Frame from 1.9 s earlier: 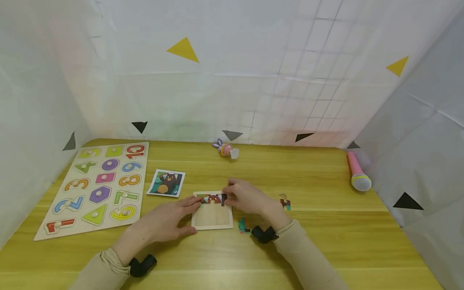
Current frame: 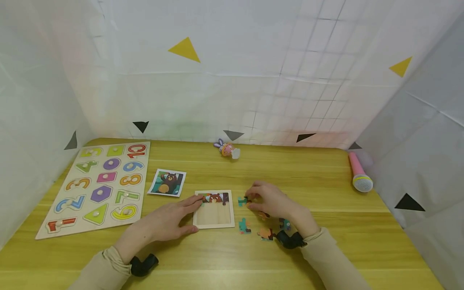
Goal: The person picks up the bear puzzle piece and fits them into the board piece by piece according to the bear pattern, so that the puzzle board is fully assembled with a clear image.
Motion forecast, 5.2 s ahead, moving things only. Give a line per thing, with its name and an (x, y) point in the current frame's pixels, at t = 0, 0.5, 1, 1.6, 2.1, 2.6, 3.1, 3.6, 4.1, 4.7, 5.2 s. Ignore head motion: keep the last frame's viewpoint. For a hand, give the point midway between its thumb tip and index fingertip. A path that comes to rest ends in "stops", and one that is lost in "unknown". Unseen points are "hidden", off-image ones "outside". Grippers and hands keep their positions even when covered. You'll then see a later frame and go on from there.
teal and green puzzle piece: (243, 201) (243, 201) (243, 201) (244, 202) (244, 202) (241, 202) (227, 201) (212, 205) (205, 207) stops
right hand: (250, 203) (251, 204) (251, 205) (251, 205) (252, 205) (249, 204) (237, 203) (220, 207) (213, 210) stops

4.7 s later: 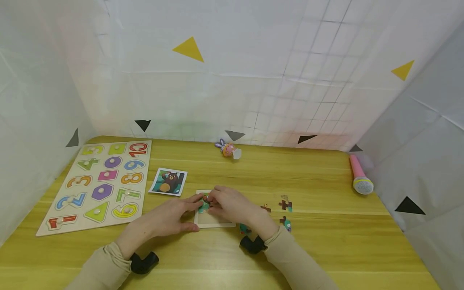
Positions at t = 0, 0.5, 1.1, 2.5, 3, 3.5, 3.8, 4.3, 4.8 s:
right hand: (212, 207) (212, 207) (213, 208) (215, 207) (223, 204) (247, 200) (261, 203) (273, 208) (272, 213)

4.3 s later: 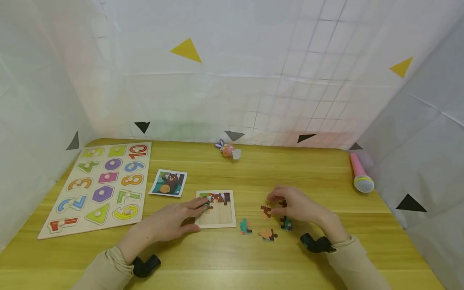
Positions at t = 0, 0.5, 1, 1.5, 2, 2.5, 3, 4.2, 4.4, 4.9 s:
brown and orange bear puzzle piece: (266, 211) (266, 211) (265, 208) (265, 209) (264, 208) (263, 209) (262, 209) (242, 199) (237, 200) (224, 203)
right hand: (273, 207) (272, 213) (271, 212) (271, 213) (272, 213) (270, 214) (270, 212) (251, 202) (247, 202) (233, 204)

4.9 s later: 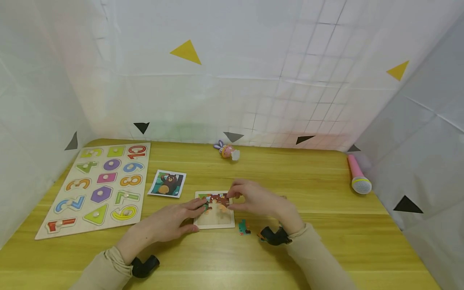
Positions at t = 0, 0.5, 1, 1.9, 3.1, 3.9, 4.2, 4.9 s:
brown and orange bear puzzle piece: (223, 204) (219, 206) (214, 207) stops
right hand: (232, 205) (228, 208) (223, 210) (222, 211) (219, 209) (219, 208) (219, 209) (222, 211)

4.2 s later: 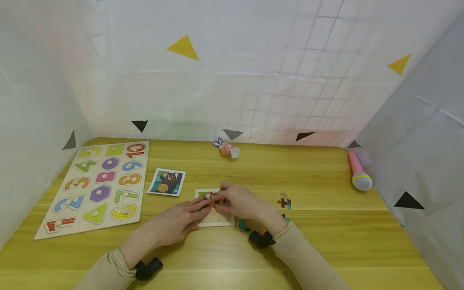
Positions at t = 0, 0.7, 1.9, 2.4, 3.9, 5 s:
right hand: (218, 207) (221, 209) (225, 210) (240, 207) (292, 204) (291, 205)

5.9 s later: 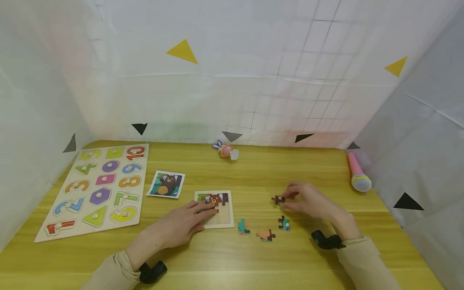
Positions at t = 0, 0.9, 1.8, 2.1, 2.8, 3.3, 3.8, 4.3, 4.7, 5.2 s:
dark brown and teal puzzle piece: (278, 200) (249, 200) (229, 203) (226, 203) stops
right hand: (286, 204) (258, 203) (238, 205) (235, 206) (230, 210) stops

